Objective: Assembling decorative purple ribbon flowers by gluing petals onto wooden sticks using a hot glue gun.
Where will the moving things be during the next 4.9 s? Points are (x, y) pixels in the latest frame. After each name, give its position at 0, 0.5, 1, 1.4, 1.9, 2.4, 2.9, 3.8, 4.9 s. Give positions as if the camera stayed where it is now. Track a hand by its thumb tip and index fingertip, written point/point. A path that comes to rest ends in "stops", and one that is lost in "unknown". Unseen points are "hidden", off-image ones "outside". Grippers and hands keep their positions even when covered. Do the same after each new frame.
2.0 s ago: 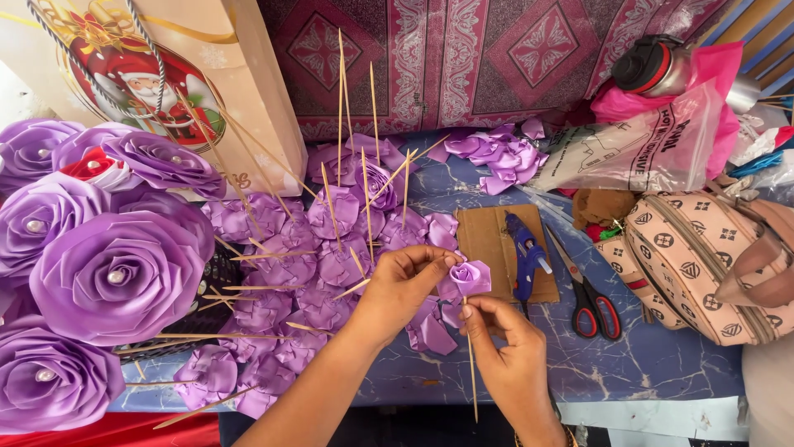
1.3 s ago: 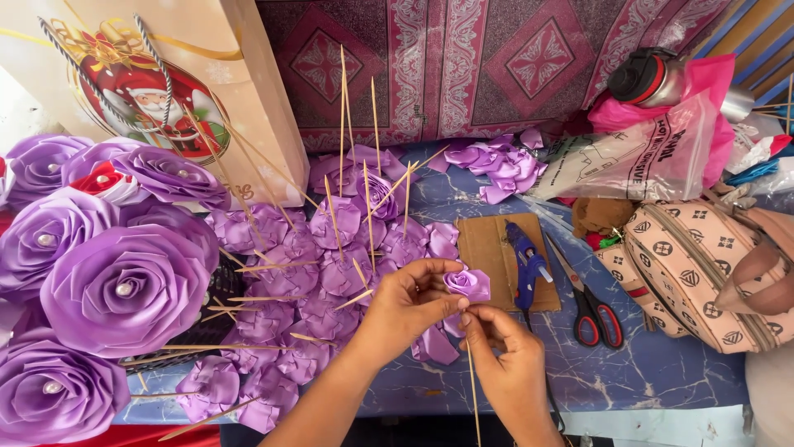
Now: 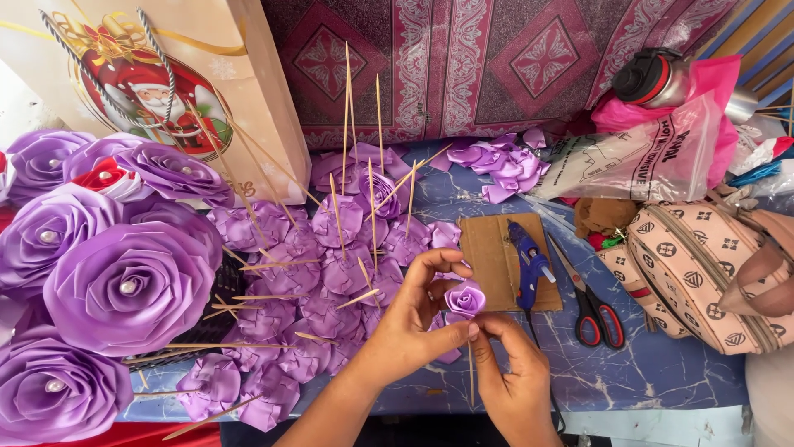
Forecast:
small purple ribbon rose on a wooden stick: (465, 299) (463, 295) (457, 285) (460, 281) (461, 283) (532, 301) (474, 237) (445, 237) (445, 237)
blue hot glue gun: (528, 261) (528, 261) (528, 261) (528, 261) (528, 261) (528, 261) (528, 261) (535, 261) (520, 319)
purple ribbon petal: hidden hidden hidden hidden hidden hidden hidden (441, 308) (447, 280)
left hand: (476, 330)/(460, 261) (466, 318)/(460, 253) (468, 303)/(460, 268) (461, 300)/(462, 290) (461, 297)/(458, 287) (496, 331)/(495, 290) (451, 287)/(451, 259) (430, 303)/(438, 296) (438, 283)/(437, 278)
right hand: (472, 334)/(467, 323) (467, 333)/(462, 324) (468, 326)/(463, 321) (475, 327)/(470, 323) (477, 324)/(474, 316) (524, 319)/(521, 297) (489, 314)/(484, 309) (522, 293)/(552, 281) (504, 324)/(509, 328)

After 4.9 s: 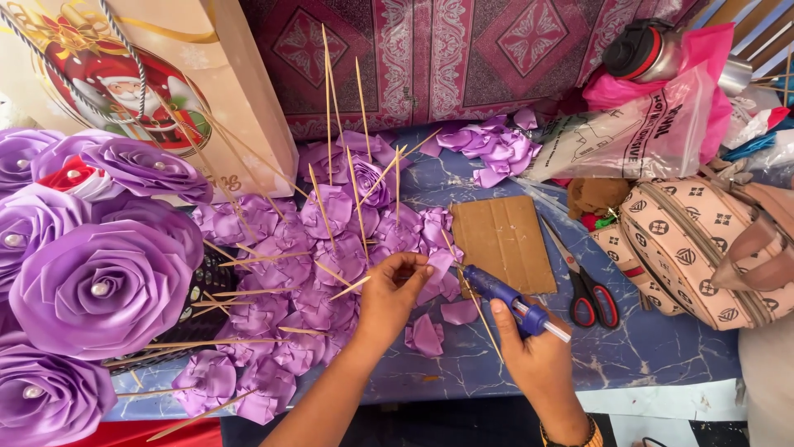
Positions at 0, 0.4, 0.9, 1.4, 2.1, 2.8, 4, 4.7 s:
small purple ribbon rose on a wooden stick: (437, 223) (437, 223) (437, 223) (437, 223) (439, 221) (510, 242) (484, 265) (481, 262)
blue hot glue gun: (509, 302) (499, 302) (521, 285) (528, 245) stops
purple ribbon petal: (439, 266) (441, 266) (447, 266) (440, 288) (427, 295) (453, 259) (463, 287) (462, 288)
left hand: (431, 269)/(429, 264) (433, 269)/(432, 264) (437, 271)/(437, 272) (434, 292)/(434, 298) (419, 300)/(419, 304) (437, 256)/(436, 261) (455, 265)/(448, 273) (453, 266)/(446, 271)
right hand: (497, 307)/(502, 312) (490, 307)/(493, 319) (504, 293)/(510, 309) (530, 278)/(560, 279) (452, 233)/(451, 236) (505, 274)/(508, 259) (487, 292)/(495, 290) (483, 287)/(485, 281)

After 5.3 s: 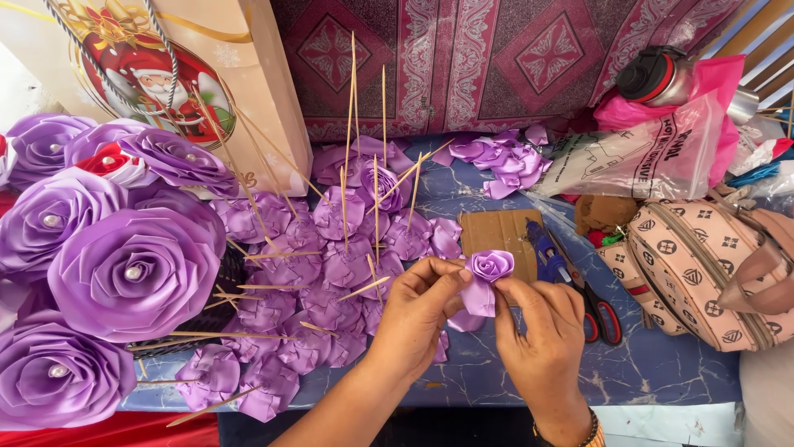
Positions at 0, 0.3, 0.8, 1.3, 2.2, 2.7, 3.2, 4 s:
small purple ribbon rose on a wooden stick: (491, 266) (485, 265) (479, 272) (475, 279) (473, 280) (465, 293) (455, 299) (464, 282)
left hand: (468, 274)/(461, 276) (460, 270)/(457, 271) (481, 301)/(457, 265) (476, 301)/(451, 269) (472, 301)/(450, 269) (470, 312)/(447, 268) (478, 323)/(466, 271) (485, 338)/(455, 292)
right hand: (495, 290)/(501, 282) (494, 287)/(492, 283) (501, 290)/(491, 287) (494, 293)/(488, 294) (484, 296)/(502, 299) (475, 302)/(482, 298) (471, 316)/(472, 306) (485, 315)/(485, 308)

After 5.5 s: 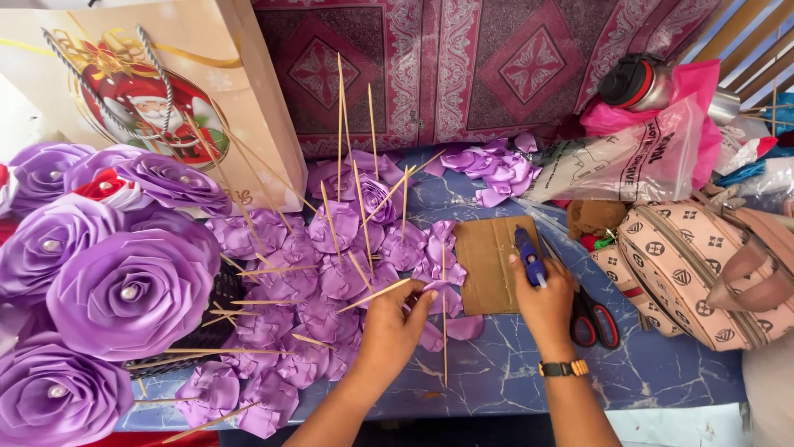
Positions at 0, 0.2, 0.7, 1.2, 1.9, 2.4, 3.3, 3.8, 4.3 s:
small purple ribbon rose on a wooden stick: (442, 235) (442, 235) (442, 235) (442, 235) (442, 235) (441, 238) (487, 297) (480, 300) (467, 305)
blue hot glue gun: (530, 258) (523, 286) (508, 317) (500, 339) (542, 273) stops
purple ribbon petal: (444, 298) (443, 297) (448, 295) (446, 295) (434, 315) (421, 338) (463, 321) (455, 324) (453, 330)
left hand: (433, 293)/(436, 303) (436, 292)/(435, 300) (442, 293)/(440, 308) (441, 290)/(443, 304) (430, 322)/(432, 325) (413, 339)/(413, 345) (459, 297)/(454, 303) (454, 299)/(443, 306) (449, 303)/(438, 311)
right hand: (513, 260)/(524, 271) (505, 295)/(507, 300) (493, 321)/(500, 331) (484, 341)/(502, 367) (523, 300)/(560, 291) (444, 249)/(445, 254) (502, 325)/(499, 323) (491, 336)/(511, 316) (482, 336)/(478, 325)

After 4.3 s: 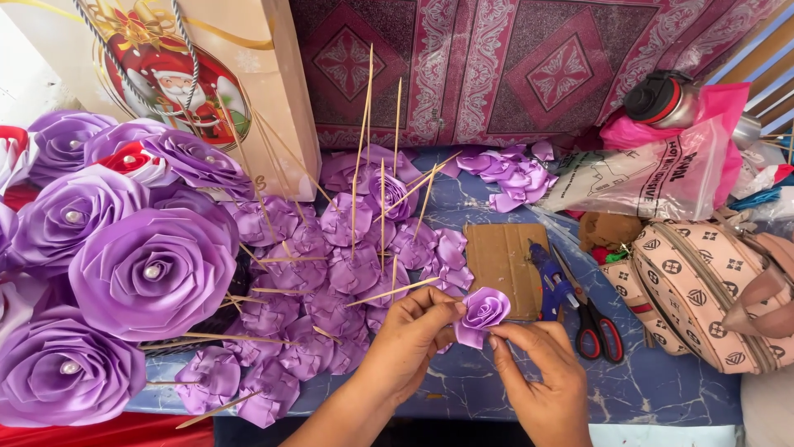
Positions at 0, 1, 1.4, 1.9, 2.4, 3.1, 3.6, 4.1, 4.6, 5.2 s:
small purple ribbon rose on a wooden stick: (485, 309) (467, 324) (495, 349) (506, 263) (454, 246) stops
blue hot glue gun: (551, 281) (551, 281) (551, 281) (551, 281) (551, 281) (537, 299) (515, 342) (506, 363) (553, 282) (544, 291)
purple ribbon petal: hidden hidden hidden hidden (442, 338) (443, 309) (455, 318) (452, 310) (450, 319) (434, 332)
left hand: (462, 305)/(450, 312) (481, 350)/(459, 293) (502, 405)/(487, 300) (461, 325)/(457, 287) (437, 351)/(433, 341) (443, 316)/(438, 299) (452, 316)/(452, 313) (447, 310)/(449, 307) (438, 316)/(448, 308) (424, 334)/(420, 338)
right hand: (494, 341)/(491, 330) (482, 353)/(498, 345) (501, 363)/(501, 347) (510, 321)/(506, 313) (519, 309)/(515, 314) (522, 303)/(525, 324) (503, 345)/(510, 360) (492, 365)/(504, 386) (537, 291)/(543, 299) (460, 264)/(462, 267)

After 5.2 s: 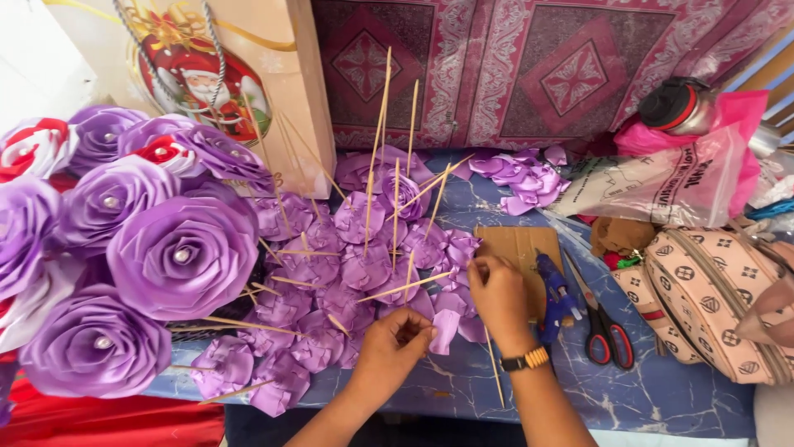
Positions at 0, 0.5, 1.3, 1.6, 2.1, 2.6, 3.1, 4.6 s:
small purple ribbon rose on a wooden stick: (463, 250) (523, 266) (511, 308) (510, 313) (504, 310) (496, 311) (494, 311) (504, 272)
purple ribbon petal: (444, 330) (472, 315) (486, 328) (489, 328) hidden hidden hidden hidden
left hand: (434, 332)/(430, 336) (460, 307)/(456, 316) (479, 306)/(473, 313) (480, 304)/(473, 311) (502, 342)/(475, 297) (493, 317)/(477, 289) (509, 325)/(494, 329) (495, 331)/(479, 332)
right hand: (471, 265)/(473, 268) (522, 300)/(524, 293) (512, 336)/(518, 326) (514, 338)/(516, 330) (505, 343)/(509, 343) (495, 345)/(494, 339) (502, 347)/(504, 339) (506, 325)/(506, 323)

